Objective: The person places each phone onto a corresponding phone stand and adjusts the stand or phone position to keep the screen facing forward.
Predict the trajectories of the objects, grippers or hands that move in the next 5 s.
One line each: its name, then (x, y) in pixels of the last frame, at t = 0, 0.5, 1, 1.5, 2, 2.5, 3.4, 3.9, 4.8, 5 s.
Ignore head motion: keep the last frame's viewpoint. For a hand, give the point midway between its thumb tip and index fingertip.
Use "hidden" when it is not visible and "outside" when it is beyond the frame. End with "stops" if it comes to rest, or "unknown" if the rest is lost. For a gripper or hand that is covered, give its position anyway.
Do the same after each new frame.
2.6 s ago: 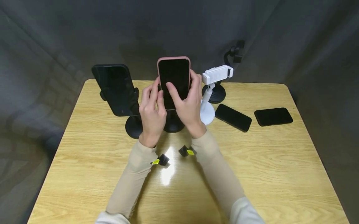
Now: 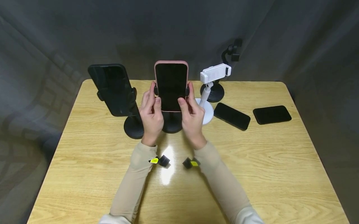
white phone stand: (206, 94) (206, 94) (206, 94) (206, 94) (206, 94) (206, 94) (206, 94) (207, 94) (213, 99) (213, 99)
left hand: (157, 89) (158, 89) (159, 92) (168, 111) (174, 121) (187, 130) (199, 127) stops
right hand: (186, 91) (186, 91) (188, 97) (191, 110) (194, 121) (200, 124) (212, 119) (212, 120) (215, 127) (215, 128)

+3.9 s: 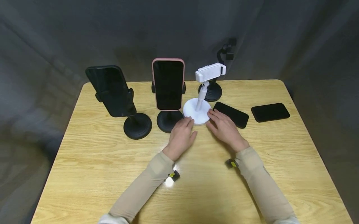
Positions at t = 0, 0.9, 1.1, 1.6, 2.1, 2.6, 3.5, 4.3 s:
white phone stand: (203, 93) (209, 98) (210, 98) (210, 99) stops
left hand: (197, 127) (197, 125) (197, 126) (196, 127) (197, 127) (197, 128) (196, 129) (194, 137)
right hand: (210, 119) (213, 126) (213, 127) (213, 129) (213, 130) (213, 131) (212, 130) (215, 129)

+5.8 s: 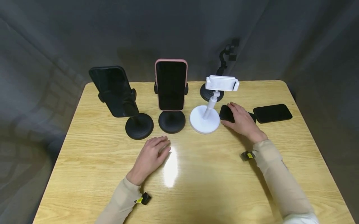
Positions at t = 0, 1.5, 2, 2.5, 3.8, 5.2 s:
black phone: (236, 115) (234, 135) (229, 139) (220, 143) (198, 137) (197, 138)
left hand: (171, 147) (175, 149) (176, 148) (179, 149) (191, 146) (192, 147)
right hand: (228, 113) (230, 136) (224, 140) (212, 143) (198, 133) (203, 130)

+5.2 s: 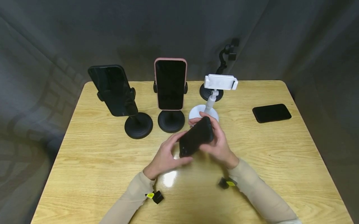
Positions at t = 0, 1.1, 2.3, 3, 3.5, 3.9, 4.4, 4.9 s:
black phone: (196, 137) (197, 137) (194, 140) (188, 142) (179, 145) (179, 141) (180, 138) (183, 138)
left hand: (192, 146) (192, 144) (189, 145) (188, 145) (185, 144) (183, 140) (185, 137) (188, 135)
right hand: (202, 129) (206, 126) (217, 121) (213, 120) (213, 120) (208, 123) (190, 133) unknown

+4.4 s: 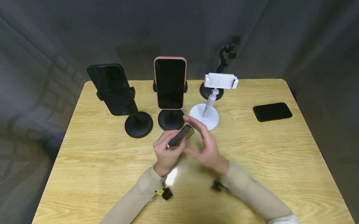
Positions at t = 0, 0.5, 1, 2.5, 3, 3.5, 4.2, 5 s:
black phone: (180, 138) (183, 138) (186, 138) (195, 142) (197, 143) (199, 143) (209, 139) (222, 127)
left hand: (185, 136) (188, 135) (189, 135) (194, 148) (196, 151) (198, 150) (205, 148) (210, 128)

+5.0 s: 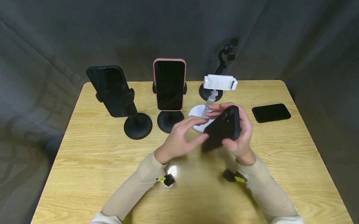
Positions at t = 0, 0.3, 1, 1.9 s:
black phone: (222, 129) (225, 121) (229, 110) (230, 91)
left hand: (209, 129) (210, 116) (214, 93) (214, 78)
right hand: (225, 122) (228, 111) (234, 100) (232, 78)

